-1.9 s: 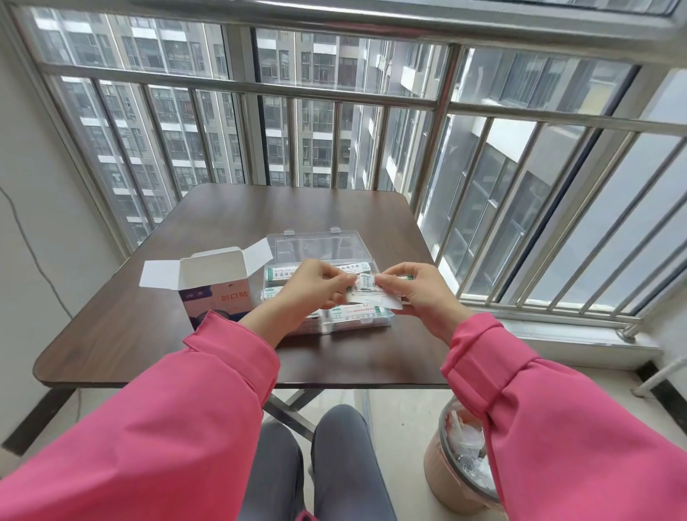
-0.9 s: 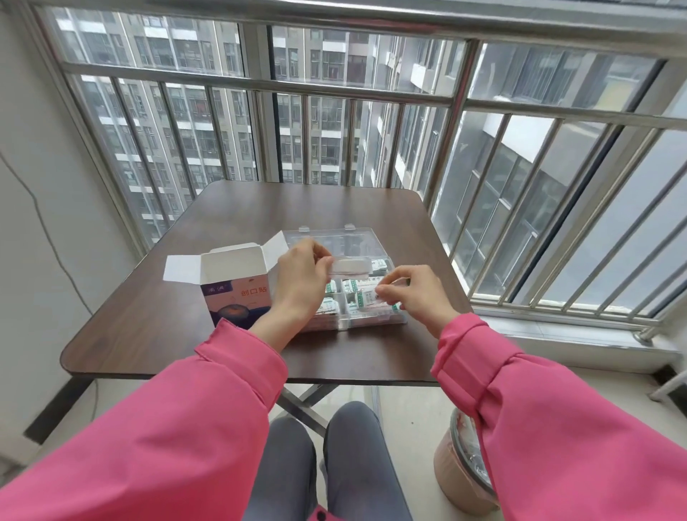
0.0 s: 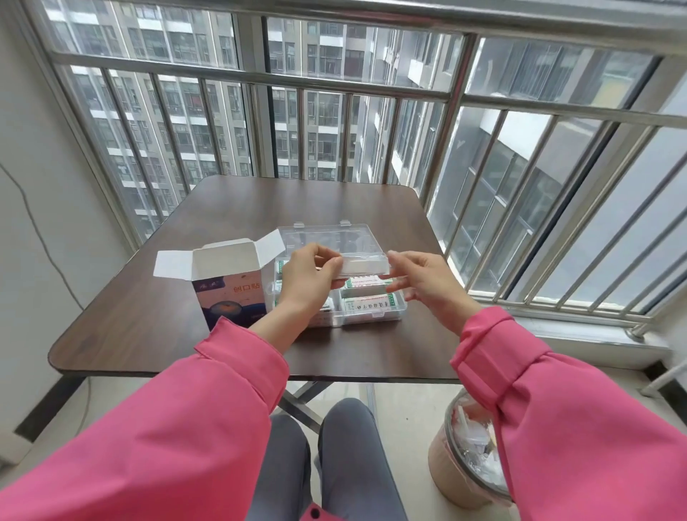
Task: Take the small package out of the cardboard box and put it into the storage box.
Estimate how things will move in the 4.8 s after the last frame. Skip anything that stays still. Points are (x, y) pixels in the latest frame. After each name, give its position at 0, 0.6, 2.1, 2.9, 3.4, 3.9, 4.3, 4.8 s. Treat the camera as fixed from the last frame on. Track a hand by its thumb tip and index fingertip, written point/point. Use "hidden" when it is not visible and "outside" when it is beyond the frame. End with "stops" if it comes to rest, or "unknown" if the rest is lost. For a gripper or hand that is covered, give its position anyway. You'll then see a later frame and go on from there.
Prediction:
pink and blue cardboard box: (229, 285) (229, 285) (229, 285) (219, 259) (244, 256) (253, 262) (252, 265) (255, 267)
small white and green package: (363, 265) (372, 283) (350, 284) hidden hidden hidden hidden hidden
left hand: (337, 259)/(338, 259) (362, 286)/(364, 281) (322, 262)/(310, 234) (209, 295)/(193, 233) (215, 274)/(208, 222) (228, 292)/(216, 222) (224, 290)/(212, 224) (228, 294)/(220, 234)
right hand: (387, 262)/(383, 265) (388, 290)/(390, 278) (341, 259)/(340, 253) (237, 295)/(219, 277) (235, 280)/(237, 269) (251, 310)/(247, 281) (243, 308)/(234, 267) (248, 311)/(243, 289)

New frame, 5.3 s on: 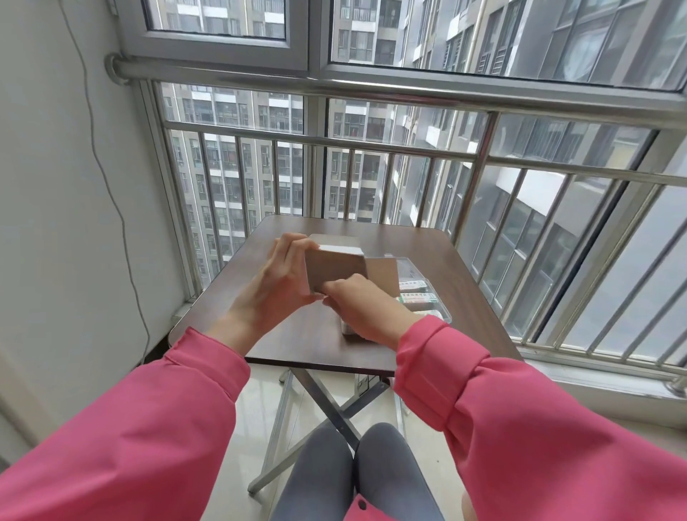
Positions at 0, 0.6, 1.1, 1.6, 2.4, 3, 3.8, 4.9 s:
pink and blue cardboard box: (335, 270) (329, 273) (334, 277) (339, 281) (308, 287) (300, 285) (294, 290) (294, 290)
small white and green package: hidden hidden hidden hidden (329, 278) (340, 283) (425, 300) (432, 296)
right hand: (328, 294)/(323, 295) (355, 267)/(341, 260) unknown

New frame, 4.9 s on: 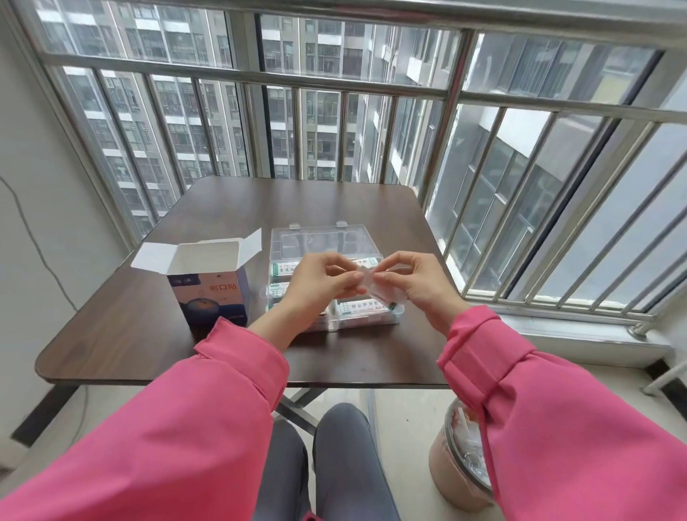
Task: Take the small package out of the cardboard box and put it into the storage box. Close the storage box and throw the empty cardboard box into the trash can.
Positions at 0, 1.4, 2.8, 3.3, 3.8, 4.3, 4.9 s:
clear plastic storage box with hinged lid: (331, 279) (331, 279) (331, 279) (331, 279) (331, 279) (334, 266) (333, 263)
small white and green package: (378, 286) (388, 284) (364, 308) stops
left hand: (359, 277)/(359, 274) (346, 290)/(347, 287) (357, 303)/(352, 296) (353, 267)/(335, 243) (338, 254)/(322, 258) (342, 255)/(329, 250) (338, 218)/(339, 205)
right hand: (375, 278)/(376, 275) (378, 293)/(376, 281) (376, 299)/(378, 298) (392, 235)/(390, 241) (376, 254)/(371, 250) (365, 236)/(366, 223) (380, 203)/(384, 191)

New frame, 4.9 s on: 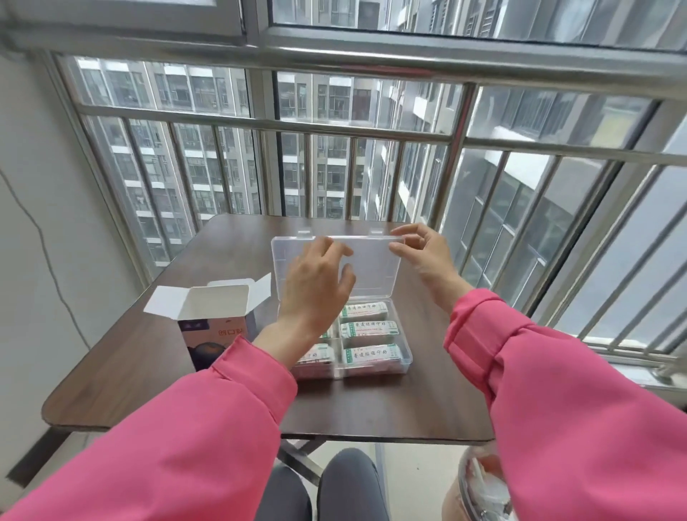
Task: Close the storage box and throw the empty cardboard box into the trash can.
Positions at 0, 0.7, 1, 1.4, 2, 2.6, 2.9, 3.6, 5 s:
clear plastic storage box with hinged lid: (341, 317) (340, 343) (338, 340) (338, 336) (338, 333) (339, 333) (340, 333) (339, 331) (341, 326)
left hand: (347, 264)/(348, 251) (322, 343)/(327, 315) (316, 354)/(315, 343) (297, 363)/(312, 340) (295, 367)/(299, 358) (298, 359)/(299, 358) (294, 351)/(301, 350) (300, 356)/(311, 347) (314, 364)/(325, 343)
right hand: (388, 247)/(392, 236) (378, 343)/(378, 324) (381, 364)/(383, 343) (384, 372)/(376, 350) (387, 372)/(379, 349) (387, 368)/(381, 348) (392, 359)/(385, 347) (391, 357)/(384, 345) (375, 374)/(377, 348)

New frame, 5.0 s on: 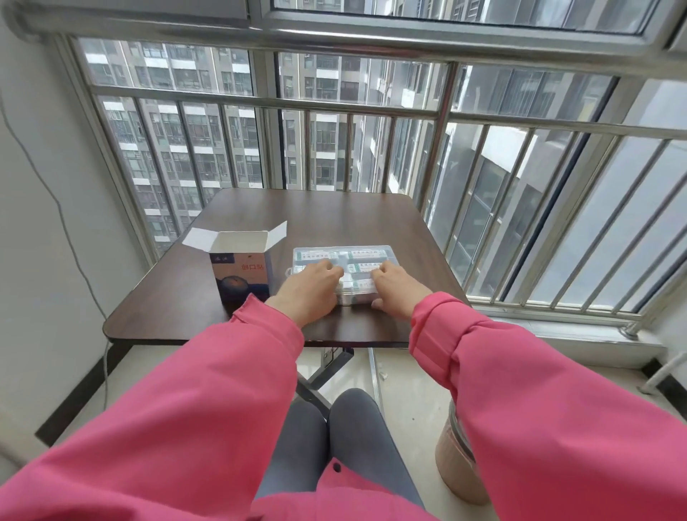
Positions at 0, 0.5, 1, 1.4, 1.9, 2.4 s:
pink and blue cardboard box: (240, 267) (244, 261) (339, 256) (539, 313) (559, 398) (516, 419)
left hand: (326, 289)/(334, 275) (258, 250)/(260, 240) (360, 252)/(361, 251) (539, 313)/(550, 263) (553, 404)/(554, 382) (503, 412)/(496, 392)
right hand: (376, 299)/(377, 281) (280, 255)/(276, 213) (380, 242)/(373, 221) (588, 310)/(576, 283) (594, 403)/(586, 385) (538, 424)/(536, 421)

